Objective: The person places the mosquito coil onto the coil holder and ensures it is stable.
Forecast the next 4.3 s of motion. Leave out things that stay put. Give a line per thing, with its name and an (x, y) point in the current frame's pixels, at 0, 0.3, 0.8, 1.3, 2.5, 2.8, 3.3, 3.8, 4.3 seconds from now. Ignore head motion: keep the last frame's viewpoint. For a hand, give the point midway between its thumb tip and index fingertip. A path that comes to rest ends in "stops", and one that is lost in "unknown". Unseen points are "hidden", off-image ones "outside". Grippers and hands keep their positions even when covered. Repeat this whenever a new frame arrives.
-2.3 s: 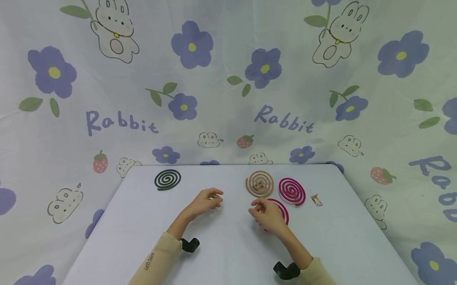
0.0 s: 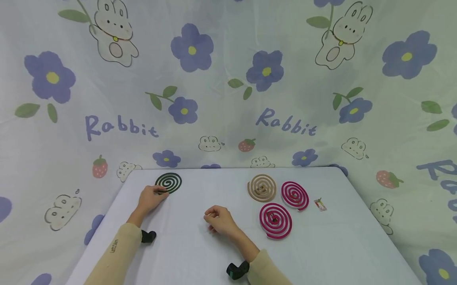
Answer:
dark green mosquito coil: (169, 183) (169, 183) (170, 186) (173, 190) (180, 202) (183, 206) stops
left hand: (161, 195) (161, 196) (162, 200) (164, 205) (170, 218) (172, 223) (168, 216) (167, 209) (166, 209)
right hand: (199, 219) (199, 217) (198, 212) (198, 210) (190, 207) stops

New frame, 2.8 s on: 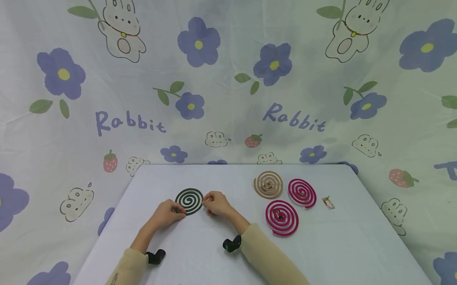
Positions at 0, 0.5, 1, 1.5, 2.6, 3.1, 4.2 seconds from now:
dark green mosquito coil: (189, 201) (192, 202) (191, 202) (191, 202) (193, 194) (200, 194) (218, 202)
left hand: (179, 217) (175, 210) (173, 204) (173, 204) (176, 192) (185, 193) (206, 201)
right hand: (197, 204) (196, 205) (196, 205) (195, 205) (196, 195) (204, 191) (217, 193)

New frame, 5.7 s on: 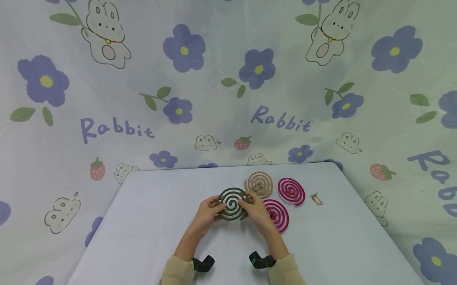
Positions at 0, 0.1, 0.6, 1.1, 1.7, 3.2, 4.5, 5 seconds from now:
dark green mosquito coil: (233, 203) (235, 204) (246, 203) (261, 202) (273, 201) (308, 166) (319, 175) (318, 182)
left hand: (222, 204) (223, 203) (235, 201) (250, 200) (263, 197) (296, 162) (309, 172) (308, 180)
right hand: (234, 199) (237, 199) (247, 199) (262, 201) (275, 201) (311, 162) (324, 173) (324, 181)

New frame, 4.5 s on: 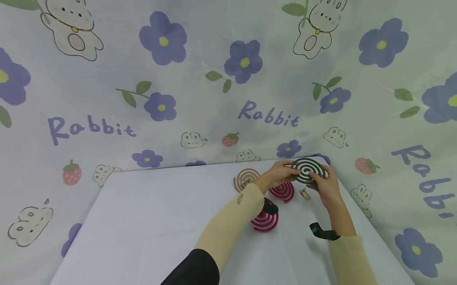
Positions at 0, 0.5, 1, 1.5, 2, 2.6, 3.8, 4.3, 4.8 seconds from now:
dark green mosquito coil: (308, 171) (307, 178) (307, 182) (307, 185) stops
left hand: (298, 169) (297, 176) (298, 181) (297, 184) (297, 185) stops
right hand: (313, 169) (313, 176) (311, 183) (310, 185) stops

